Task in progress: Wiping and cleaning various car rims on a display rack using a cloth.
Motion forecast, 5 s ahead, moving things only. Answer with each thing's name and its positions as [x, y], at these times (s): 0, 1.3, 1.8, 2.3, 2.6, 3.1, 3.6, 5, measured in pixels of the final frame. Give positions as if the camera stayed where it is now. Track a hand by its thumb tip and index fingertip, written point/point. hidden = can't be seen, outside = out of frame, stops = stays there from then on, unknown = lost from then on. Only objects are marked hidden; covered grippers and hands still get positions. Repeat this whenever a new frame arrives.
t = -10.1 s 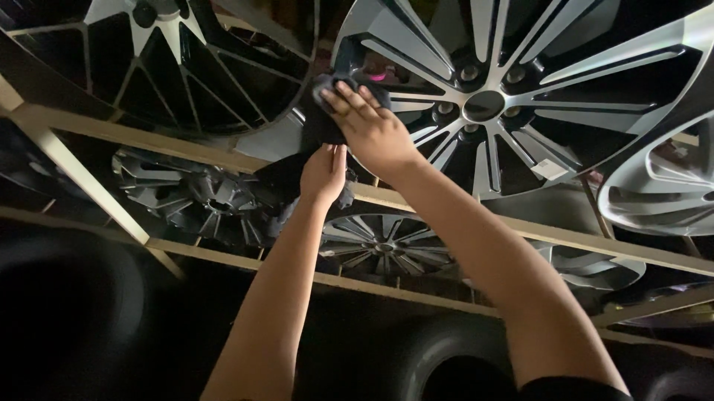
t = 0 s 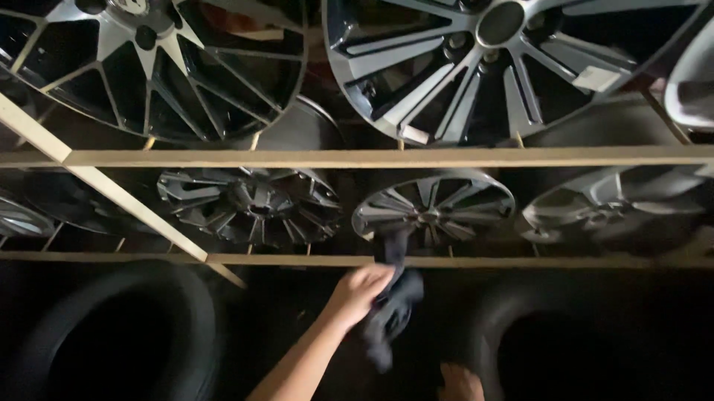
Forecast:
dark wiping cloth: hidden hidden [430, 367] [488, 311] [484, 318] [500, 334] [507, 328] [491, 341]
blue-grey cloth: [390, 306] [367, 343] [379, 314] [352, 346] [427, 350] [452, 358] [439, 341] [457, 352]
left hand: [386, 277]/[389, 270] [343, 322]/[335, 283] [358, 320]/[328, 290] [336, 303]/[342, 306] [441, 325]/[440, 307] [464, 326]/[458, 320] [449, 318]/[428, 295] [464, 332]/[456, 322]
right hand: [432, 383]/[437, 363] [416, 362]/[412, 331] [442, 342]/[419, 328] [503, 315]/[493, 309] [508, 320]/[496, 318] [493, 355]/[499, 307] [489, 334]/[501, 319] [505, 330]/[488, 311]

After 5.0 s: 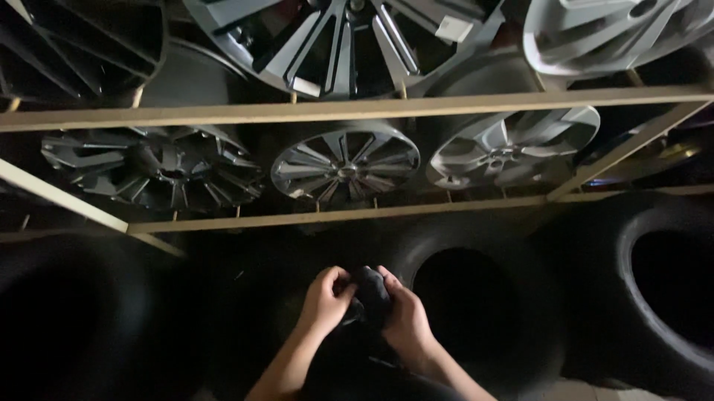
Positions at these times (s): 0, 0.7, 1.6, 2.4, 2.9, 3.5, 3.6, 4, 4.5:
dark wiping cloth: [374, 294] [479, 172] outside outside outside outside outside outside outside
blue-grey cloth: [348, 306] [244, 106] [242, 110] [248, 102] [248, 102] [250, 100] [255, 99] stops
left hand: [356, 287]/[350, 280] [188, 49]/[200, 44] [243, 51]/[230, 44] [249, 51]/[238, 47] [246, 46]/[231, 39] [247, 44]/[233, 39] [250, 45]/[237, 41] [254, 46]/[242, 41] [256, 44]/[246, 39]
right hand: [386, 283]/[375, 267] [476, 176]/[496, 162] outside outside outside outside outside outside [478, 23]/outside

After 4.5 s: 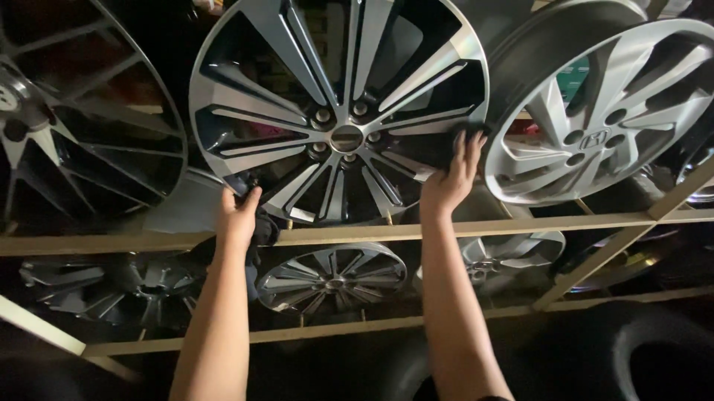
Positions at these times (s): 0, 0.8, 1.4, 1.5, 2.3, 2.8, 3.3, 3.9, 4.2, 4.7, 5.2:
dark wiping cloth: [463, 141] [439, 148] [414, 158] [445, 170] [376, 147] [368, 148] [379, 134] [372, 147] [372, 191] [353, 148] [345, 147]
right hand: [452, 170]/[461, 130] [426, 159]/[424, 144] [421, 183]/[406, 158] [440, 187]/[428, 171] [366, 171]/[369, 152] [373, 153]/[370, 146] [380, 162]/[381, 141] [376, 145]/[371, 139] [382, 189]/[377, 182] [347, 169]/[354, 146] [346, 147]/[343, 138]

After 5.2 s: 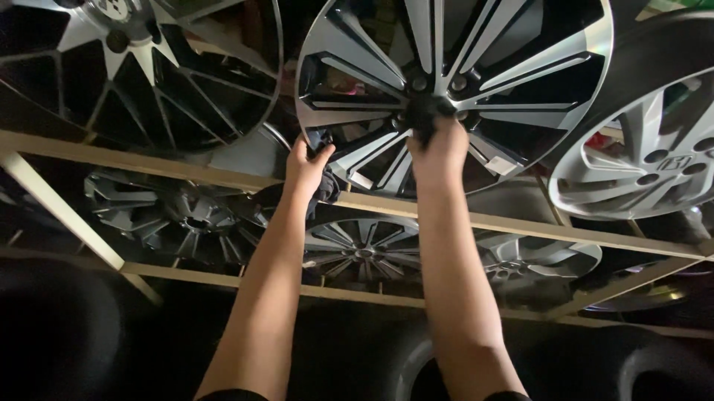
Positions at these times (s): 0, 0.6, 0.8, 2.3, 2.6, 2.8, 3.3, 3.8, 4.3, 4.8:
dark wiping cloth: [427, 116] [413, 138] [407, 117] [399, 115] [454, 180] [453, 191] [429, 134] [448, 149] [429, 148] [426, 156]
right hand: [430, 116]/[426, 106] [416, 167]/[411, 126] [399, 144]/[403, 117] [393, 131]/[399, 123] [464, 183]/[456, 175] [459, 189]/[456, 177] [416, 154]/[428, 140] [438, 166]/[443, 148] [423, 164]/[433, 154] [426, 158]/[428, 155]

